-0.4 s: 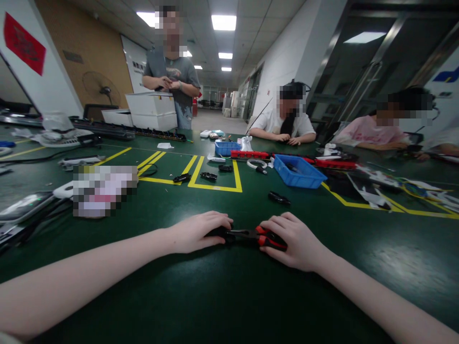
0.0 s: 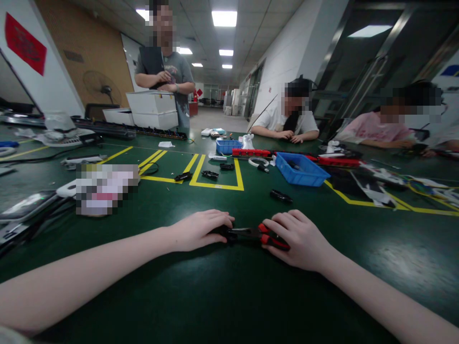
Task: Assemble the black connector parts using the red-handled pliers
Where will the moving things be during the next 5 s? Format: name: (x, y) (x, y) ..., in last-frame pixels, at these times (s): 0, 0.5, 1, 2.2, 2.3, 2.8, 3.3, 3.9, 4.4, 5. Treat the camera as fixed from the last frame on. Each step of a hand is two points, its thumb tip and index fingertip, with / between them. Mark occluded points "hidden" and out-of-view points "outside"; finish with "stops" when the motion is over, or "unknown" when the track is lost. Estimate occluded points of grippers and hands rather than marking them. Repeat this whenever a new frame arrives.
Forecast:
red-handled pliers: (262, 235) (261, 232) (263, 229) (264, 230) (263, 231) (262, 232) (264, 232) (263, 229) (262, 232) (266, 225)
right hand: (267, 241)/(263, 225) (266, 240)/(261, 222) (267, 238)/(263, 217) (268, 239)/(266, 222) (267, 240)/(266, 223) (266, 241)/(264, 225) (267, 239)/(264, 223) (267, 237)/(265, 219) (265, 239)/(262, 222) (268, 233)/(267, 215)

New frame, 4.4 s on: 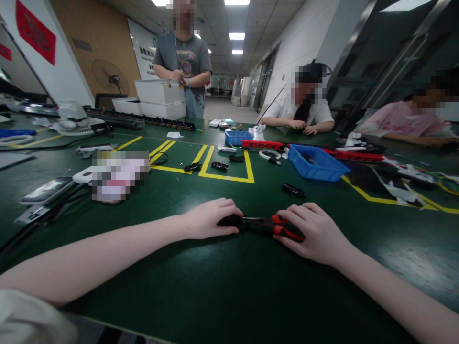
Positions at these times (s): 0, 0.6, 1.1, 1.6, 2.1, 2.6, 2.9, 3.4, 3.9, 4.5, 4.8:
left hand: (236, 231)/(243, 219) (236, 233)/(240, 222) (236, 233)/(240, 223) (235, 233)/(240, 222) (236, 233)/(241, 221) (237, 229)/(240, 221) (238, 237)/(237, 223) (238, 233)/(239, 221) (237, 236)/(240, 223) (237, 236)/(240, 223) (236, 247)/(242, 233)

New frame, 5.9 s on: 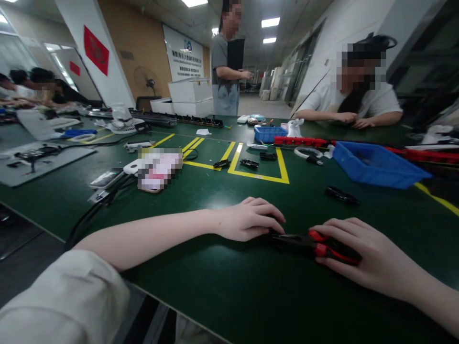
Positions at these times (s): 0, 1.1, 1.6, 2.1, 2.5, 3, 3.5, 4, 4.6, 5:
red-handled pliers: (316, 245) (317, 240) (320, 238) (323, 236) (321, 241) (321, 238) (322, 237) (323, 232) (320, 242) (321, 243)
left hand: (268, 231)/(282, 235) (275, 249)/(282, 238) (273, 248)/(281, 237) (271, 247)/(279, 237) (271, 248)/(279, 235) (271, 247)/(279, 236) (273, 247)/(279, 235) (274, 238)/(281, 232) (272, 244)/(280, 235) (272, 246)/(279, 236)
right hand: (322, 255)/(311, 231) (324, 246)/(313, 223) (327, 245)/(316, 221) (326, 245)/(322, 221) (323, 250)/(319, 225) (323, 248)/(319, 222) (321, 246)/(318, 219) (322, 243)/(321, 216) (319, 253)/(319, 230) (321, 254)/(317, 220)

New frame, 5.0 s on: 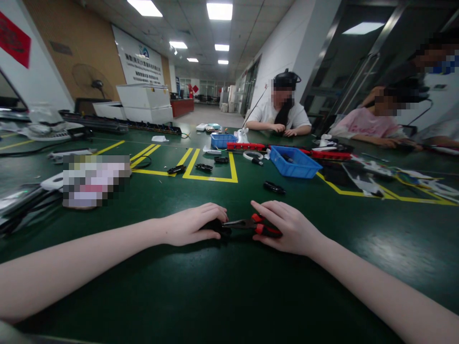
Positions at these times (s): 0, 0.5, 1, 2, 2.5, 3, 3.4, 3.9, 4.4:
right hand: (256, 235)/(251, 207) (256, 234)/(252, 215) (257, 232)/(254, 212) (256, 232)/(254, 216) (256, 232)/(254, 214) (256, 230)/(255, 212) (256, 230)/(255, 212) (255, 230)/(255, 213) (256, 228)/(253, 209)

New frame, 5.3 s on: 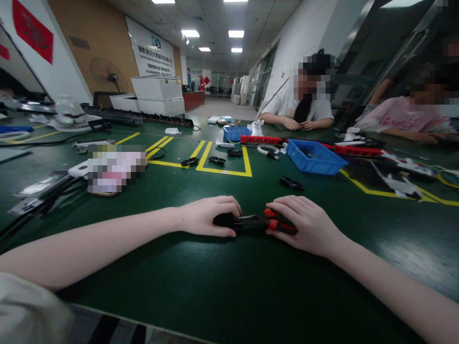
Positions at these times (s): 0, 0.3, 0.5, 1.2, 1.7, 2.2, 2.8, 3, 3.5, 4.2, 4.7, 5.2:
left hand: (233, 236)/(237, 223) (227, 232)/(241, 221) (230, 231)/(242, 218) (234, 230)/(238, 220) (234, 232)/(239, 222) (233, 230)/(242, 218) (241, 234)/(245, 220) (241, 232)/(245, 221) (244, 234)/(247, 221) stops

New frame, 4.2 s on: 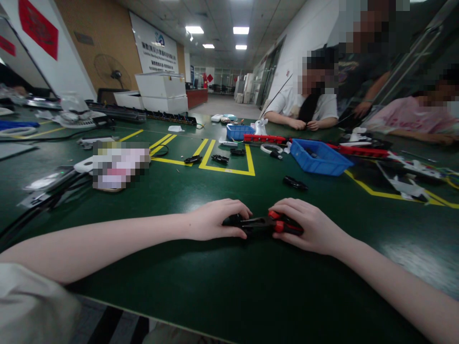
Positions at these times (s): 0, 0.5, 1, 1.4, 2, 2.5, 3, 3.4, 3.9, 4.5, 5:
left hand: (246, 237)/(247, 223) (246, 233)/(248, 221) (246, 234)/(249, 222) (246, 231)/(248, 220) (245, 231)/(247, 220) (246, 230)/(246, 220) (245, 233)/(246, 222) (245, 231)/(244, 221) (244, 232)/(243, 222) (245, 232)/(243, 222) (239, 224)/(243, 216)
right hand: (274, 232)/(270, 214) (275, 230)/(273, 214) (274, 231)/(273, 213) (275, 230)/(274, 213) (274, 229)/(273, 212) (275, 228)/(274, 211) (275, 229)/(274, 213) (275, 228)/(274, 213) (275, 228)/(273, 212) (274, 225)/(274, 208) (276, 221)/(276, 202)

